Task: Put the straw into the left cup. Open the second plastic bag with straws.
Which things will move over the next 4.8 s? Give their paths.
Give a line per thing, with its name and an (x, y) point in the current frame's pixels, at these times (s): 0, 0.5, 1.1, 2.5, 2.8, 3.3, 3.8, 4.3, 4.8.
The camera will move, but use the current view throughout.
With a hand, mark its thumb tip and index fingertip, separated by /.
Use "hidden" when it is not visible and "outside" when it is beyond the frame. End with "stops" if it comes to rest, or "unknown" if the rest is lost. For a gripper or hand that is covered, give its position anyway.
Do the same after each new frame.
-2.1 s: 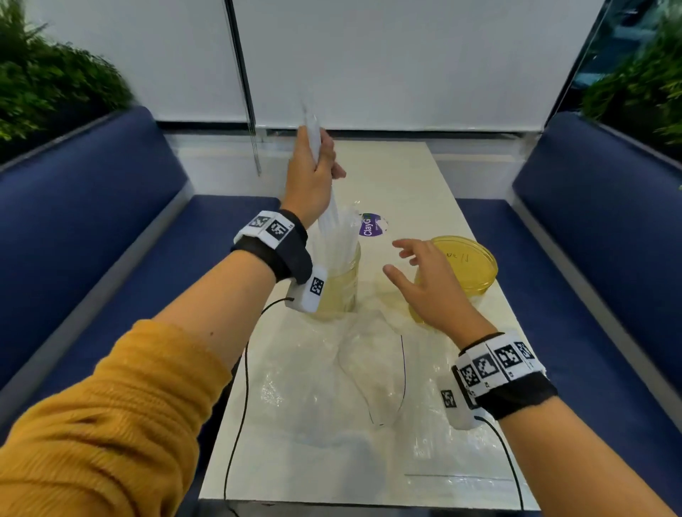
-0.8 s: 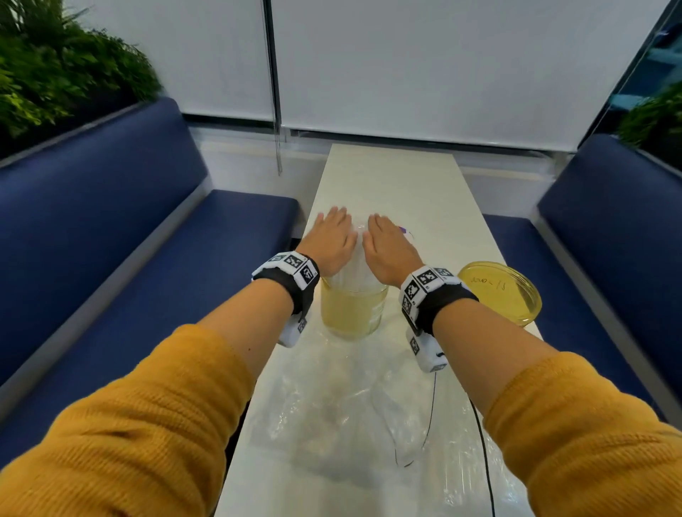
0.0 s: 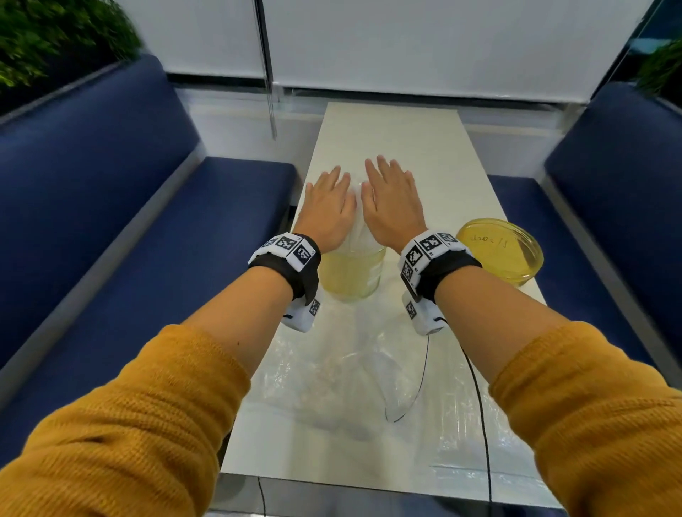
clear zip bag of straws: (474, 410) (474, 410) (474, 410) (456, 299) (420, 319) (411, 338) (416, 339) (413, 334) (416, 326)
empty clear zip bag: (341, 373) (341, 373) (341, 373) (410, 399) (411, 410) (426, 421) stops
left hand: (349, 192)/(344, 175) (345, 190)/(341, 169) (467, 437)/(455, 436) (465, 402)/(463, 361) (451, 400)/(442, 359) (403, 264)/(397, 260) (406, 260)/(397, 269) (409, 263)/(404, 269) (382, 256)/(408, 248)
right hand: (367, 185)/(371, 164) (386, 172)/(392, 146) (495, 492)/(480, 405) (449, 240)/(437, 241) (404, 280)/(400, 282) (425, 271)/(412, 262) (432, 276)/(430, 265) (429, 276)/(431, 281) (442, 279)/(473, 311)

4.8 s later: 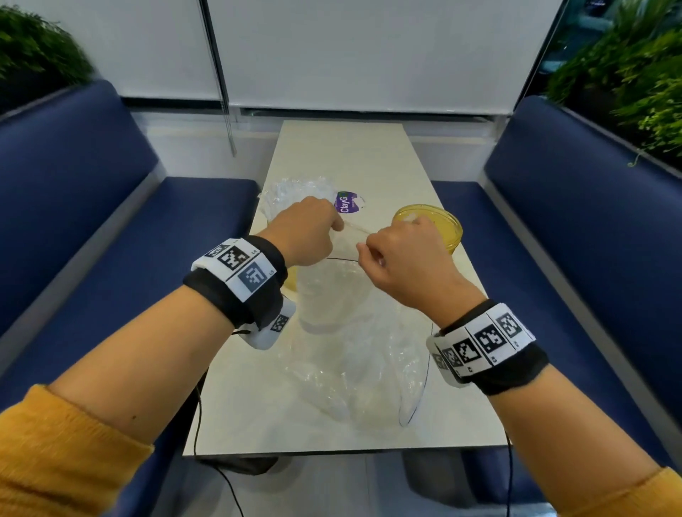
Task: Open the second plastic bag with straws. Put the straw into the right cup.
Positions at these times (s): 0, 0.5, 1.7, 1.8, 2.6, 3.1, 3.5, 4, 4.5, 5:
clear zip bag of straws: (346, 288) (369, 278) (373, 288) (375, 285) (366, 294) (384, 286) (384, 275) (383, 276) (351, 274) (289, 290)
bunch of wrapped straws: hidden hidden (354, 249) (352, 245) (337, 208) (405, 141) (444, 169) (433, 220) (421, 221) (410, 221)
left hand: (317, 234)/(341, 228) (326, 251)/(348, 216) (356, 260)/(344, 225) (367, 267)/(344, 228) (352, 241)/(359, 229) (365, 261)/(349, 227) (350, 253)/(346, 221) (338, 250)/(349, 226) (285, 258)/(315, 237) (229, 283)/(257, 259)
right hand: (363, 244)/(388, 267) (431, 249)/(420, 241) (375, 240)/(365, 237) (371, 229)/(358, 227) (320, 212)/(347, 221) (415, 67)/(423, 105) (443, 130)/(448, 149) (411, 210)/(439, 216) (376, 171)/(381, 179) (351, 256)/(348, 253)

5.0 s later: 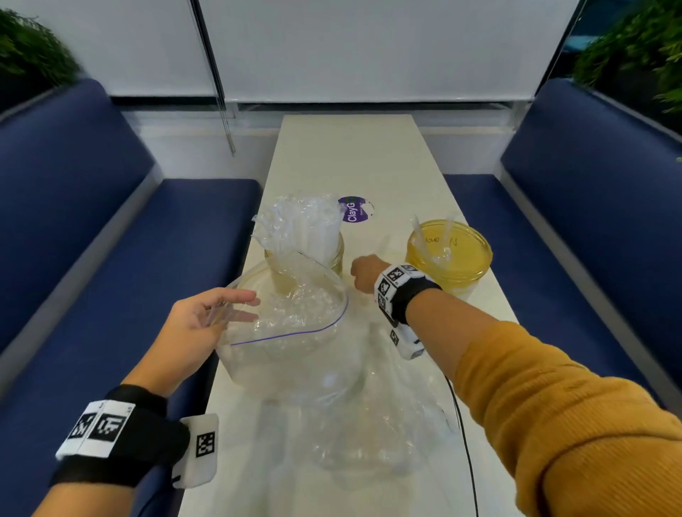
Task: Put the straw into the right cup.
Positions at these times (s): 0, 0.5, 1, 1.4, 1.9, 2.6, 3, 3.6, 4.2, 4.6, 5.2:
clear zip bag of straws: (290, 336) (284, 334) (301, 326) (336, 320) (370, 323) (367, 361) (373, 349) (392, 362) (377, 356) (388, 341) (385, 336)
single wrapped straw: hidden (375, 269) (376, 176) (465, 184) (454, 250) hidden hidden hidden hidden hidden hidden
bunch of wrapped straws: hidden hidden hidden hidden hidden hidden hidden (354, 275) (363, 236) (503, 147) (451, 245)
left hand: (220, 331)/(252, 302) (216, 329)/(245, 299) (240, 310)/(271, 286) (270, 301)/(304, 267) (307, 296)/(332, 258) (329, 306)/(345, 258) (342, 316)/(354, 264) (388, 276)/(370, 262) (393, 294)/(364, 267) (369, 300)/(355, 257) (354, 298)/(359, 258)
right hand: (361, 278)/(358, 274) (371, 295)/(356, 275) (373, 178)/(377, 173) (478, 135)/(491, 128) (452, 242)/(464, 247) (353, 342)/(369, 319) (393, 311)/(385, 302) (345, 261)/(341, 260) (344, 215)/(370, 238) (512, 65)/(524, 103) (442, 210)/(472, 180)

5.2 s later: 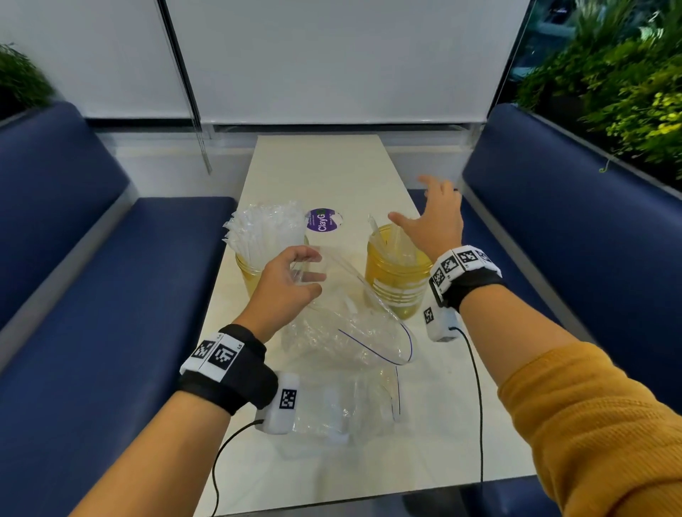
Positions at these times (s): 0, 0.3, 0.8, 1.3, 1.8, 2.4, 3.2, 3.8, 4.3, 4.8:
clear zip bag of straws: (343, 322) (347, 323) (340, 347) (341, 343) (353, 351) (351, 346) (342, 345) (354, 328) (349, 323) (349, 321)
bunch of wrapped straws: hidden hidden hidden hidden (346, 294) (326, 245) (361, 179) (419, 188) (408, 225) hidden
left hand: (315, 289)/(318, 254) (315, 291)/(325, 252) (317, 297)/(334, 252) (321, 303)/(342, 264) (364, 323)/(344, 260) (345, 266)/(343, 252) (368, 287)/(340, 254) (343, 286)/(330, 247) (325, 287)/(325, 248) (324, 286)/(325, 247)
right hand: (392, 212)/(417, 187) (387, 229)/(392, 215) (324, 324)/(363, 312) (367, 323)/(368, 318) (364, 273)/(358, 264) (292, 257)/(321, 204) (341, 129)/(338, 154) (410, 150)/(409, 164) (394, 208)/(401, 214) (388, 207)/(388, 195)

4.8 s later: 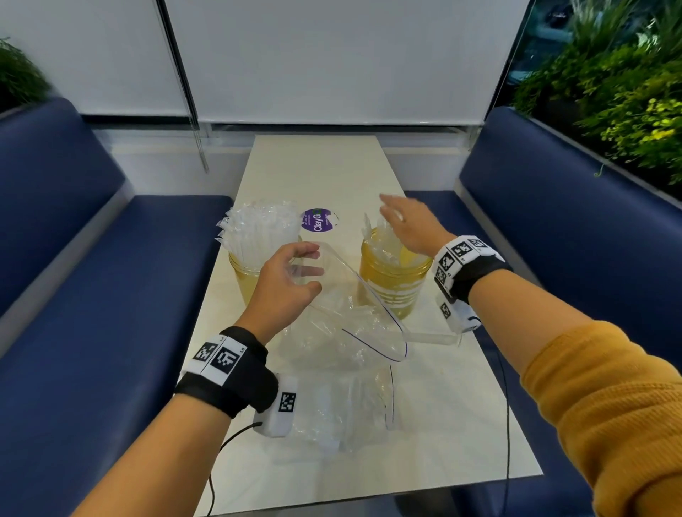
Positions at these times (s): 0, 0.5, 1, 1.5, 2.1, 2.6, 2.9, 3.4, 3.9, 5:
clear zip bag of straws: (341, 322) (340, 320) (347, 327) (342, 329) (337, 338) (343, 333) (351, 331) (344, 338) (334, 334) (345, 330)
single wrapped straw: (426, 338) (416, 329) (369, 282) (307, 222) (298, 223) (303, 221) (322, 231) hidden hidden hidden
bunch of wrapped straws: hidden hidden hidden hidden hidden hidden (343, 258) (316, 221) (327, 193) (396, 237)
left hand: (316, 286)/(317, 247) (312, 283)/(313, 242) (338, 276)/(324, 244) (329, 246)/(333, 245) (322, 250)/(330, 249) (326, 253)/(336, 250) (344, 261)/(350, 263) (337, 257)/(339, 260) (348, 276)/(337, 257) (322, 291)/(333, 250)
right hand: (382, 208)/(382, 196) (385, 326)/(407, 305) (362, 258)/(363, 241) (331, 188)/(328, 201) (341, 321)/(340, 306) (357, 299)/(348, 291) (344, 251)/(336, 249) (300, 192)/(319, 182) (292, 186)/(310, 190) (396, 190)/(416, 158)

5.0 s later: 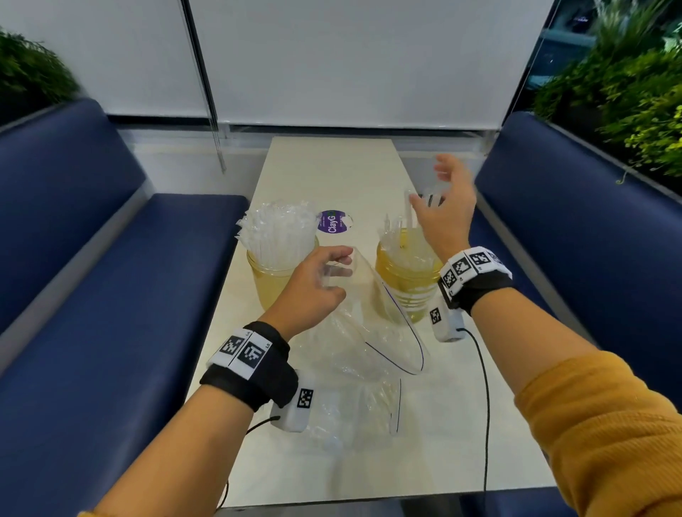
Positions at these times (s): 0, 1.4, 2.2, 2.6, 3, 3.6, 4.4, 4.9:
clear zip bag of straws: (360, 330) (359, 339) (363, 342) (376, 347) (373, 341) (357, 351) (366, 334) (363, 327)
bunch of wrapped straws: hidden hidden (369, 317) (374, 281) (354, 246) (342, 226) (447, 139) (416, 217)
left hand: (339, 291)/(351, 251) (348, 295)/(358, 248) (359, 304)/(363, 257) (403, 320)/(376, 268) (372, 269)/(363, 267) (359, 267)/(359, 251) (365, 289)/(350, 254) (357, 279)/(346, 248)
right hand: (415, 193)/(436, 162) (353, 315)/(371, 304) (376, 319)/(373, 304) (387, 251)/(381, 244) (349, 230)/(350, 195) (314, 248)/(328, 245) (424, 119)/(430, 120) (398, 214)/(411, 215)

